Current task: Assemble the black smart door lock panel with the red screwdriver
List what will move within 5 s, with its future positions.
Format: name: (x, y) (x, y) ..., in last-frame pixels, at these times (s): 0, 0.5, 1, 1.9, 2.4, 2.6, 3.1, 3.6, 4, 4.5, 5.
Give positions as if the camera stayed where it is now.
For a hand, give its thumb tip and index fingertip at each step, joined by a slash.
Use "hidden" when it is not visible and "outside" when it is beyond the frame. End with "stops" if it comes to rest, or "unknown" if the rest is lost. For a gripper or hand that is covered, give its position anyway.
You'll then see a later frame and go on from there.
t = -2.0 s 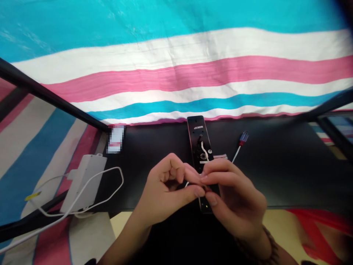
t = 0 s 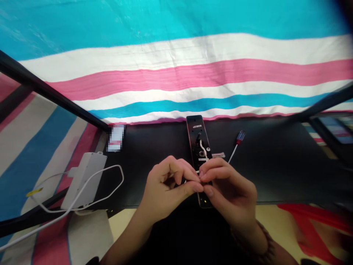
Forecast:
left hand: (205, 188)/(174, 185) (202, 183)/(175, 182) (198, 179)/(186, 178) (190, 149)/(189, 148) (200, 114)/(202, 116) (200, 113)/(201, 116) (199, 113)/(200, 116) (200, 113)/(201, 114) (201, 113)/(202, 114) (201, 114)/(203, 115) (202, 115)/(203, 118)
right hand: (204, 188)/(203, 183) (203, 184)/(202, 184) (201, 182)/(198, 184) (243, 132)/(241, 131) (235, 136)/(237, 130) stops

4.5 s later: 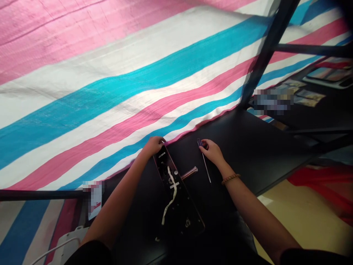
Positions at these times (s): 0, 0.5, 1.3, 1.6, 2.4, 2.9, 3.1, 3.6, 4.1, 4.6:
black smart door lock panel: (175, 187) (177, 191) (180, 196) (180, 197) (180, 197) (179, 197) (179, 197) (179, 197) (180, 198) (181, 200)
left hand: (163, 144)/(167, 143) (163, 146)/(166, 146) (168, 148)/(169, 149) stops

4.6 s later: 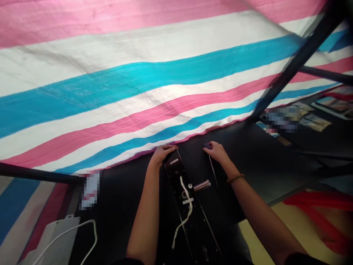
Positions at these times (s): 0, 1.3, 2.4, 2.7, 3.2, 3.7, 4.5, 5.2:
red-handled screwdriver: (209, 152) (175, 132) (176, 132) (176, 131) (175, 130) (176, 130) (179, 129) (172, 133)
black smart door lock panel: (188, 202) (187, 194) stops
right hand: (205, 148)/(207, 147) (177, 133)/(173, 127) (177, 131)/(174, 125) (177, 130)/(175, 125) (177, 130)/(175, 124) (177, 131)/(175, 125) (180, 129)/(178, 123) (172, 135)/(170, 127)

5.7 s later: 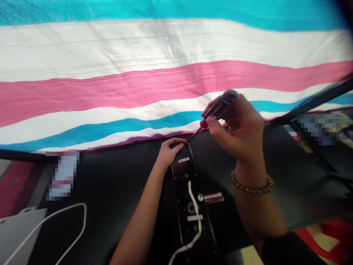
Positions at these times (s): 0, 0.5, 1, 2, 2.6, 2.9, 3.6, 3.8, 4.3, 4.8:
red-handled screwdriver: (208, 120) (210, 120) (209, 121) (218, 120) (217, 119) (213, 120) (212, 121) (211, 121) (212, 120) (214, 120)
right hand: (206, 123)/(208, 108) (209, 122)/(211, 109) (206, 124)/(209, 110) (217, 122)/(218, 110) (216, 121)/(217, 110) (212, 123)/(214, 112) (213, 124)/(213, 112) (211, 123)/(211, 111) (213, 123)/(214, 108) (213, 122)/(215, 110)

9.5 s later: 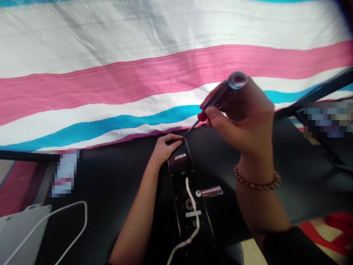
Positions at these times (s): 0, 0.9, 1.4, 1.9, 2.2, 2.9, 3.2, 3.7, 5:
red-handled screwdriver: (207, 112) (207, 113) (205, 114) (206, 114) (206, 115) (206, 114) (205, 114) (202, 114) (230, 118)
left hand: (182, 142)/(183, 139) (182, 141)/(183, 137) (182, 141)/(183, 137) (182, 141)/(183, 138) (181, 141)/(183, 138) (181, 141)/(183, 137) (181, 141)/(183, 137) (181, 142)/(183, 138) (177, 149)/(176, 140)
right hand: (205, 114)/(212, 101) (204, 115)/(210, 103) (204, 118)/(208, 106) (205, 118)/(207, 106) (205, 117)/(206, 107) (207, 116)/(210, 106) (205, 118)/(207, 106) (200, 119)/(204, 104) (231, 119)/(247, 84)

